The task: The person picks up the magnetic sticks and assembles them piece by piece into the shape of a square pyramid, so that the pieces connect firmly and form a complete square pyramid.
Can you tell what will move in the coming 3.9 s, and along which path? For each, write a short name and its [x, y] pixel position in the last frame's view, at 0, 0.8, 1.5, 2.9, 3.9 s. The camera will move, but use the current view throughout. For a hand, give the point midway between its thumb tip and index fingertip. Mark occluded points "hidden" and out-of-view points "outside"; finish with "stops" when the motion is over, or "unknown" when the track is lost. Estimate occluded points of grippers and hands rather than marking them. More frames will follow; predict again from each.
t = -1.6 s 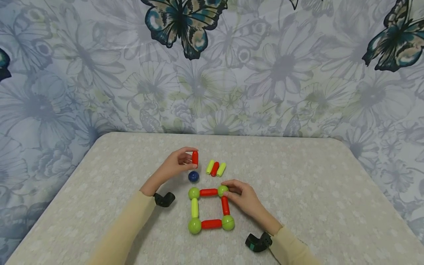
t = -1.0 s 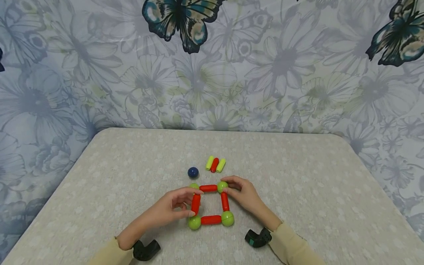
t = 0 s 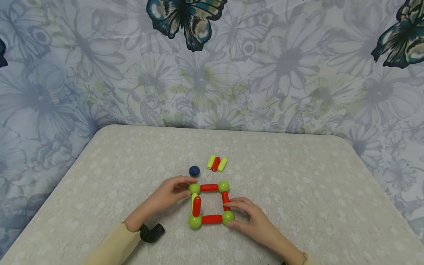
square frame of magnetic sticks and green balls: [211, 203] [221, 202] [226, 203] stops
red magnetic stick: [197, 207] [222, 212] [236, 211] stops
yellow-green magnetic stick: [211, 161] [211, 161] [211, 161] [210, 185] [209, 201]
left hand: [189, 188] [192, 204] [202, 151] [207, 181] [204, 185]
right hand: [221, 213] [233, 193] [235, 186] [234, 185] [238, 184]

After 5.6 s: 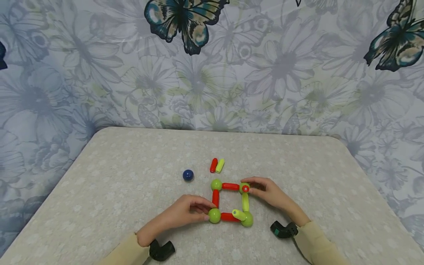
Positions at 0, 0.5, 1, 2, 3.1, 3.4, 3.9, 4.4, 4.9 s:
red magnetic stick: [246, 189] [246, 189] [246, 189] [246, 189] [246, 189] [246, 189] [235, 187] [229, 188] [229, 188]
yellow-green magnetic stick: [239, 215] [241, 215] [241, 215] [241, 215] [241, 215] [241, 215] [250, 210] [253, 197] [253, 197]
red magnetic stick: [214, 166] [214, 166] [214, 165] [216, 200] [218, 202] [218, 202] [226, 219] [243, 219] [243, 219]
left hand: [207, 212] [204, 160] [211, 162] [213, 195] [209, 182] [213, 186] [204, 204] [210, 194] [217, 163]
right hand: [239, 186] [239, 186] [239, 186] [239, 185] [247, 198] [240, 218] [245, 205] [245, 191] [245, 191]

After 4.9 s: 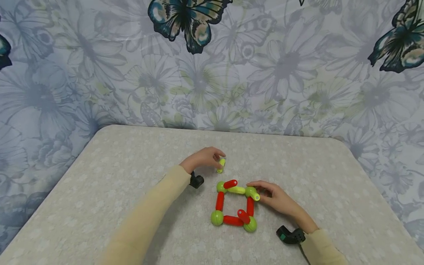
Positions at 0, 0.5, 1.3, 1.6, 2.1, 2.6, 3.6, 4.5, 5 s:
square frame of magnetic sticks and green balls: [235, 205] [235, 205] [233, 205] [233, 206] [228, 210] stops
red magnetic stick: [231, 184] [231, 184] [231, 184] [231, 184] [231, 184] [231, 184] [231, 184] [219, 192] [219, 194]
yellow-green magnetic stick: [255, 195] [255, 195] [255, 195] [255, 195] [255, 195] [255, 195] [255, 195] [237, 192] [238, 193]
red magnetic stick: [244, 216] [244, 216] [244, 216] [244, 216] [244, 216] [237, 214] stops
yellow-green magnetic stick: [221, 166] [223, 164] [218, 208] [219, 208] [214, 215] [216, 213] stops
left hand: [218, 162] [220, 165] [218, 206] [217, 209] [213, 216] [214, 215] [214, 187] [214, 196] [215, 198]
right hand: [245, 191] [246, 191] [244, 191] [244, 190] [240, 216] [230, 218] [242, 197] [227, 196] [227, 196]

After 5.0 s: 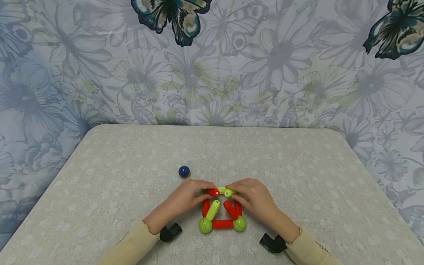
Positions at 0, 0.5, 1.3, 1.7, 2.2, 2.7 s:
dark blue magnetic ball: [184, 172] [184, 172] [197, 177] [220, 192] [224, 197] hidden
left hand: [210, 195] [203, 187] [196, 179] [218, 193] [222, 199] unknown

